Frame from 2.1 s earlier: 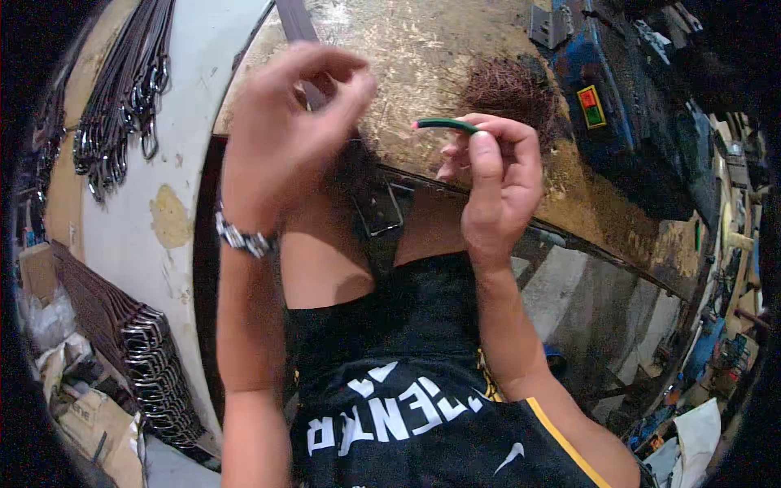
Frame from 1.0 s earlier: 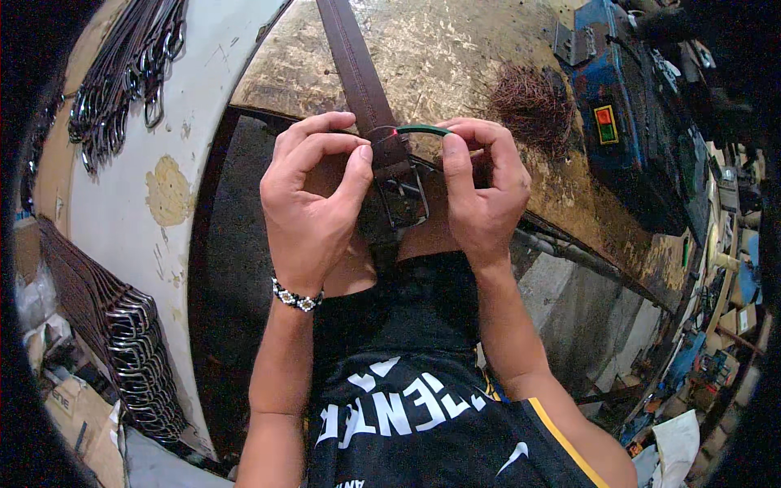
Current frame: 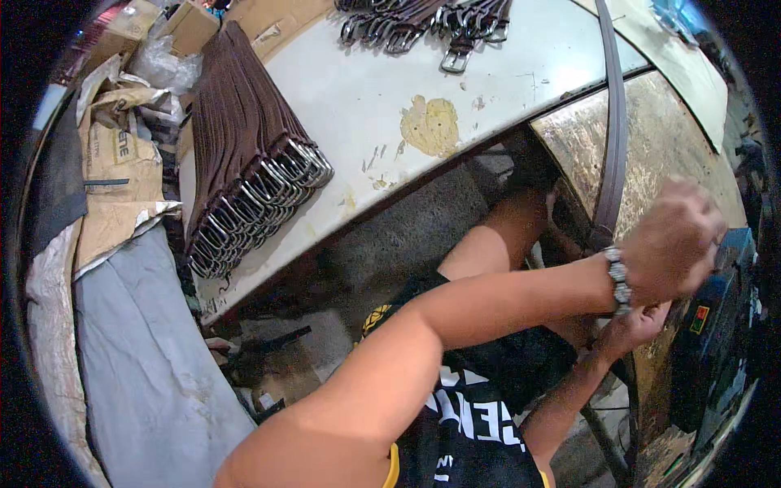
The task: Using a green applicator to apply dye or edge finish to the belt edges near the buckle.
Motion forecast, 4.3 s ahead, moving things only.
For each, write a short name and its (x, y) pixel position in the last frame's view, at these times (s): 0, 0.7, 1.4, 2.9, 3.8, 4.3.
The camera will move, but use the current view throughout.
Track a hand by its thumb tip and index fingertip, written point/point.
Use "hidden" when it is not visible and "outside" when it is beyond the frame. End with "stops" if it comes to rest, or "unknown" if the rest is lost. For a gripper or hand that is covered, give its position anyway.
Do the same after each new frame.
curved green stick with glowing tip: (640, 252) (660, 261) hidden hidden (398, 59) (315, 82)
brown leather belt with metal buckle: (616, 140) (627, 121) (615, 165) (345, 14) (290, 119) (307, 101)
left hand: (705, 259)/(703, 242) (618, 262)/(593, 230) (534, 328)/(554, 304) (471, 340)/(460, 343) (315, 176)/(350, 170) (362, 178)/(375, 200)
right hand: (638, 287)/(652, 286) (665, 277)/(665, 271) (640, 143)/(610, 122) unknown

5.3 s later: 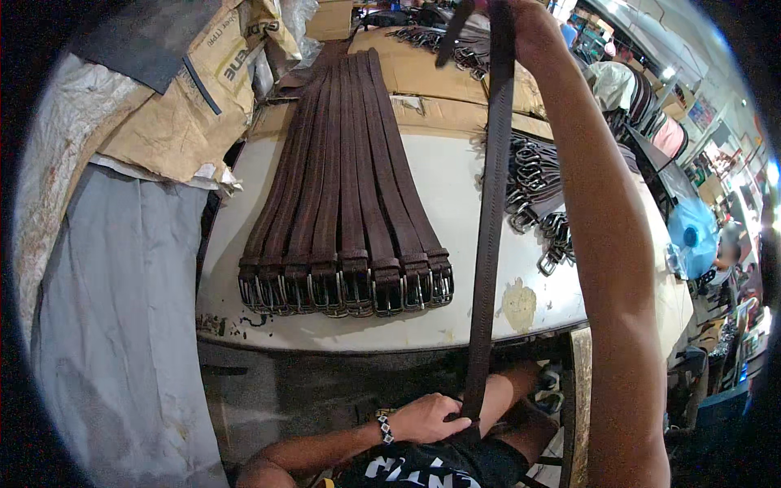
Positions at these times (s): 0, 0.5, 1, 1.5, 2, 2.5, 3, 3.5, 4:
curved green stick with glowing tip: (465, 165) (453, 140) (486, 230) (541, 345) (550, 405) (515, 478) (502, 475) (498, 459) (458, 345)
brown leather belt with metal buckle: (494, 189) (428, 233) (446, 237) (469, 230) (492, 243) (458, 239) (402, 236) (401, 222) (395, 206)
left hand: (471, 424)/(445, 424) (482, 421)/(460, 429) (498, 368)/(492, 376) (529, 321)/(527, 292) (473, 153)/(486, 158) (442, 45)/(458, 48) (378, 112)/(386, 113) (387, 122)/(382, 123) (401, 144)/(383, 127)
right hand: outside (465, 138)/(461, 143) (494, 232)/(486, 237) (554, 344)/(547, 340) (559, 398)/(553, 398) (530, 471)/(525, 473) (519, 461)/(512, 461) (517, 447)/(508, 446) (481, 342)/(473, 342)

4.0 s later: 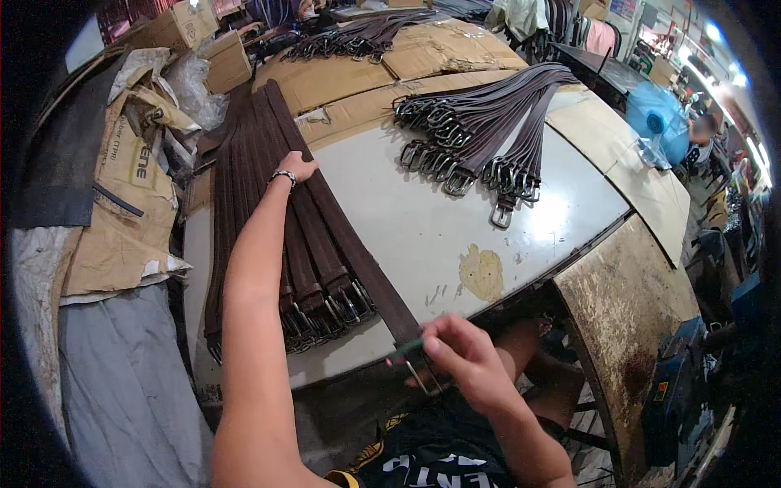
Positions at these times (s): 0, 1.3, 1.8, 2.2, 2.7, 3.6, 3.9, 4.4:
curved green stick with glowing tip: (406, 349) (387, 245) (537, 285) (591, 310) (597, 321) stops
brown leather belt with metal buckle: (336, 222) (318, 194) (322, 192) (318, 185) stops
left hand: (319, 161)/(299, 153) (362, 280)/(360, 241) (364, 291)/(372, 261) (354, 266)/(358, 240) (371, 306)/(358, 295) (365, 309)/(360, 304) stops
right hand: (429, 339)/(425, 340) (407, 252)/(400, 252) (549, 292)/(540, 287) (602, 316)/(597, 312) (608, 327)/(604, 325) stops

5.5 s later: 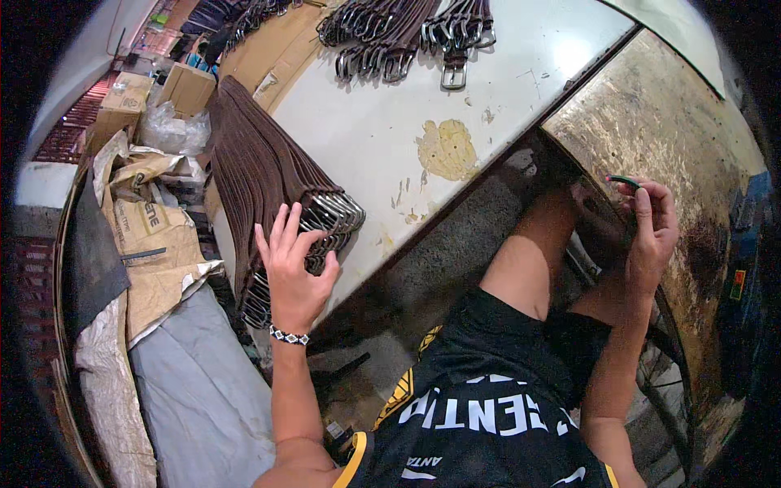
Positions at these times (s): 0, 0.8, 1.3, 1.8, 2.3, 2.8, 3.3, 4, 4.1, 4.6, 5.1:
curved green stick with glowing tip: (624, 181) (623, 183) (623, 186) (626, 182) (624, 179) (620, 175) (625, 172) (629, 169) (634, 173) (666, 248) (689, 365)
brown leather belt with metal buckle: hidden hidden hidden hidden hidden outside outside (613, 40) (620, 66) (611, 73) (601, 101)
left hand: (329, 255)/(322, 234) (312, 215)/(298, 195) (322, 210)/(302, 193) (314, 211)/(296, 191) (307, 213)/(285, 183) (429, 51)/(414, 45) (406, 9)/(382, 20) (591, 194)/(582, 186) (580, 245)/(568, 242) (597, 203)/(580, 198) (573, 185)/(572, 193)
right hand: (643, 188)/(636, 183) (641, 189)/(636, 187) (643, 193)/(636, 189) (644, 190)/(639, 184) (643, 186)/(640, 184) (639, 185)/(635, 185) (642, 182)/(636, 181) (648, 185)/(644, 182) (650, 187)/(645, 184) (685, 254)/(680, 255) (703, 367)/(701, 368)

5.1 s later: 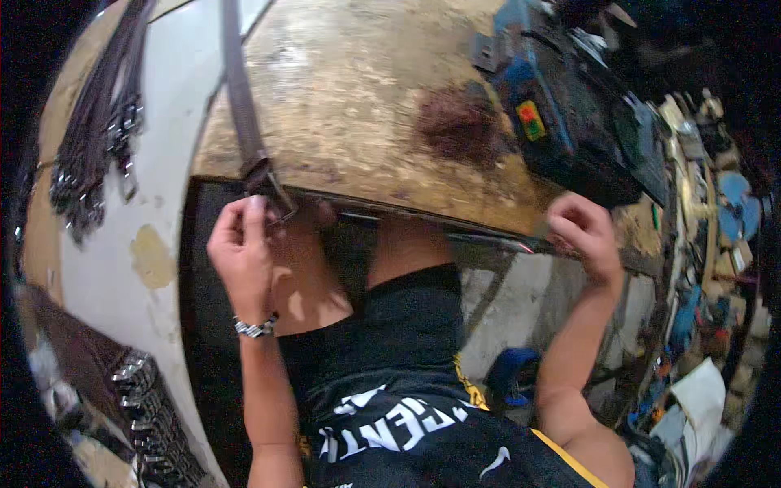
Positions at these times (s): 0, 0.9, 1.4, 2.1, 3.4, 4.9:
curved green stick with glowing tip: (538, 234) (496, 195) (355, 178) (346, 185) (372, 174) (369, 200)
brown leather belt with metal buckle: (239, 91) (298, 117) (298, 122) (299, 127) (297, 116) (301, 129)
left hand: (257, 196)/(267, 201) (339, 234)/(334, 229) (312, 214)/(316, 216) (308, 206)/(314, 209) (335, 200)/(325, 199) (317, 215)/(315, 220)
right hand: (557, 225)/(557, 225) (519, 184)/(515, 182) (381, 175)/(383, 172) (371, 184)/(378, 179) (397, 176)/(401, 172) (397, 194)/(399, 187)

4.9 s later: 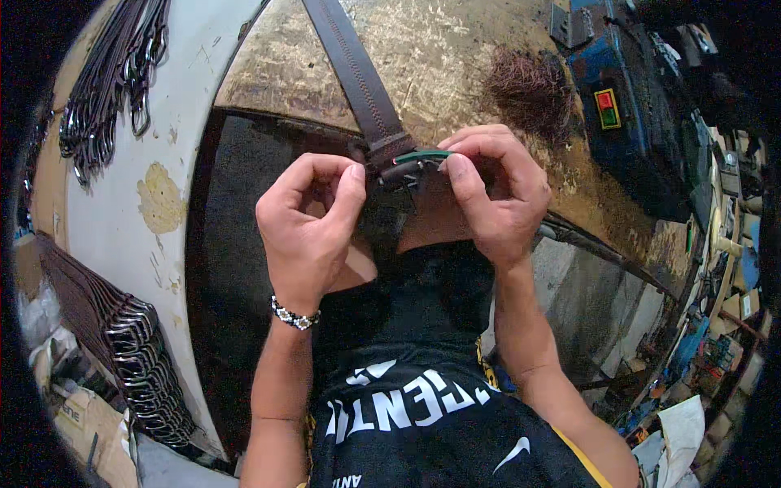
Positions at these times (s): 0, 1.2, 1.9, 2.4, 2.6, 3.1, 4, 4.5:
curved green stick with glowing tip: (421, 155) (403, 160) (452, 143) (433, 152) (433, 153) (440, 150) (464, 123) (550, 200)
brown leather belt with metal buckle: (349, 63) (355, 71) (352, 69) (353, 72) (354, 72) (357, 63) (351, 44) (355, 59)
left hand: (356, 164)/(353, 169) (363, 175)/(360, 179) (401, 174)/(405, 166) (393, 177)/(393, 168) (392, 176)/(393, 167) (397, 169)/(398, 161) (415, 172)/(362, 186) (370, 155)/(370, 171)
right hand: (455, 153)/(458, 146) (433, 162)/(439, 152) (481, 150)/(485, 144) (461, 158)/(466, 151) (461, 158)/(466, 151) (468, 157)/(473, 150) (490, 139)/(493, 136) (587, 191)/(581, 184)

